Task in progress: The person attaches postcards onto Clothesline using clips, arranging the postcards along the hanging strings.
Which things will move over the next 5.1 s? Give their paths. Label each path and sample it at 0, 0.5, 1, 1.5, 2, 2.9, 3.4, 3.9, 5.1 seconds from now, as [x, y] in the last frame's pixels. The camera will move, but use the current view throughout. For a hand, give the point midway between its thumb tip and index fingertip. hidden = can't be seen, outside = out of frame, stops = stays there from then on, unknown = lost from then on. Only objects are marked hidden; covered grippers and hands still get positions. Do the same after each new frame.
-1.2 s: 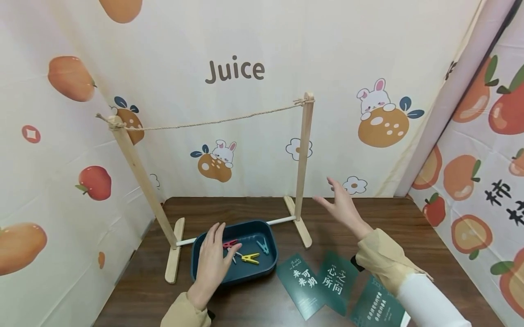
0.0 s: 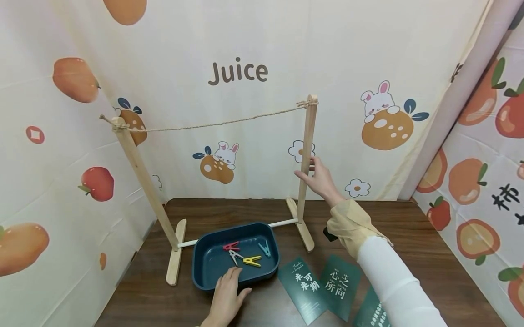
wooden clothesline stand: [305, 167] [306, 167] [307, 168] [311, 167] [319, 167] [338, 169] [346, 169] [353, 170] [361, 172]
dark blue plastic tray: [236, 256] [236, 256] [235, 257] [236, 257] [236, 257] [241, 255] [245, 253] [250, 251] [256, 249]
left hand: [247, 283] [244, 288] [241, 287] [241, 286] [240, 287] [244, 284] [246, 282] [251, 279] [256, 276]
right hand: [301, 163] [299, 159] [302, 163] [308, 164] [315, 165] [335, 167] [343, 168] [352, 169] [360, 169]

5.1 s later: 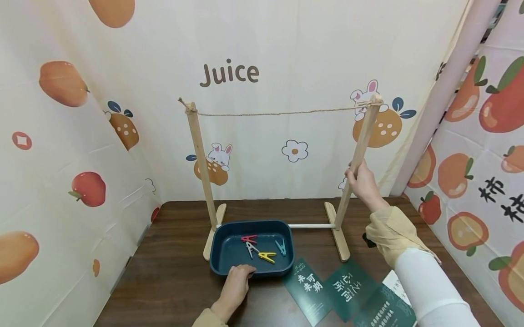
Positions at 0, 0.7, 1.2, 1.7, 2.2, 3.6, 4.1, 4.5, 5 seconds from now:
left hand: [253, 276] [262, 271] [263, 262] [267, 257] [272, 257] [275, 260] stops
right hand: [351, 167] [351, 171] [358, 187] [345, 210] [320, 233] [294, 259] stops

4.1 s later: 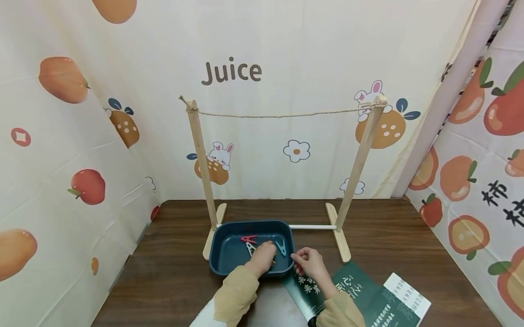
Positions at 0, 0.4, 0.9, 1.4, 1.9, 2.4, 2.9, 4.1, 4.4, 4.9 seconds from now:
yellow clip: [273, 261] [272, 257] [270, 253] [268, 249] [264, 245] [263, 244] [265, 243] [268, 240] [270, 236] [277, 229]
green postcard reading 未来可期: [309, 293] [309, 293] [309, 293] [309, 293] [309, 293] [309, 293] [306, 293] [311, 296] [313, 297] [318, 298]
left hand: [274, 262] [275, 263] [275, 261] [273, 255] [271, 247] [272, 245] [272, 245] [274, 242] [277, 239] [284, 232]
right hand: [294, 259] [294, 260] [294, 259] [295, 259] [306, 262] [311, 274] [309, 285] [316, 293] [320, 291] [325, 290]

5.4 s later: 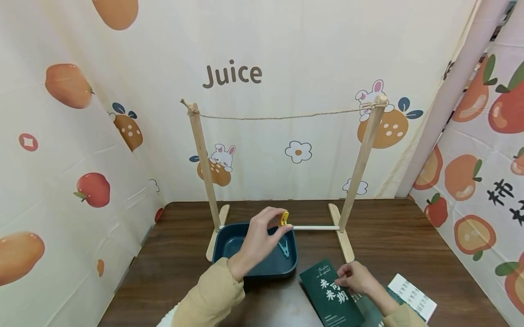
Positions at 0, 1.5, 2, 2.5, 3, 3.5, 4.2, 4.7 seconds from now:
yellow clip: [284, 219] [308, 158] [316, 138] [325, 122] [335, 108] [343, 101] [350, 95] [353, 93]
green postcard reading 未来可期: [331, 294] [353, 234] [354, 213] [353, 193] [354, 174] [356, 161] [357, 151] [357, 145]
left hand: [291, 222] [314, 158] [324, 134] [333, 118] [343, 103] [351, 93] [357, 86] [360, 83]
right hand: [339, 286] [367, 228] [371, 207] [372, 186] [373, 166] [375, 154] [375, 144] [373, 138]

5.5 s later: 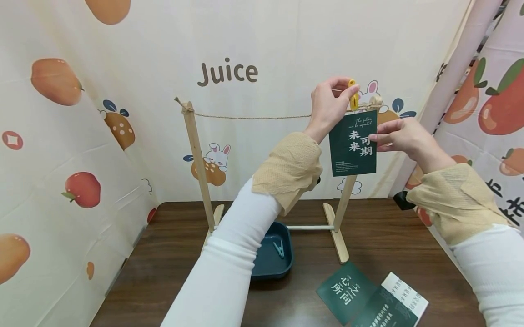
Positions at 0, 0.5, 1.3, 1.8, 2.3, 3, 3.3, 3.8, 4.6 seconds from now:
yellow clip: [353, 94] [353, 97] [352, 105] stops
left hand: [358, 84] [358, 86] [357, 92] [358, 94] [358, 95] [356, 92] [349, 88] [335, 93] [308, 137]
right hand: [370, 136] [370, 135] [370, 135] [371, 133] [370, 132] [375, 131] [380, 132] [378, 142] [354, 174]

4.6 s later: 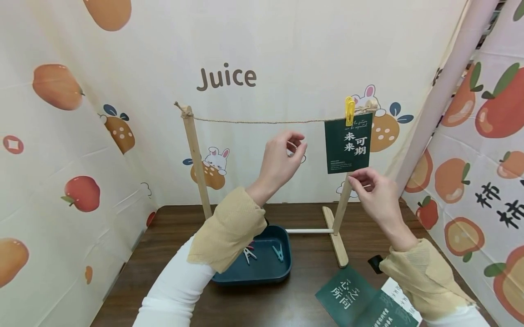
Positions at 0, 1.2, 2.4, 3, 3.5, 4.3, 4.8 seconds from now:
left hand: [306, 141] [262, 205] [251, 247] [247, 251] [251, 252] [255, 259] [255, 258]
right hand: [353, 177] [318, 223] [296, 251] [290, 256] stops

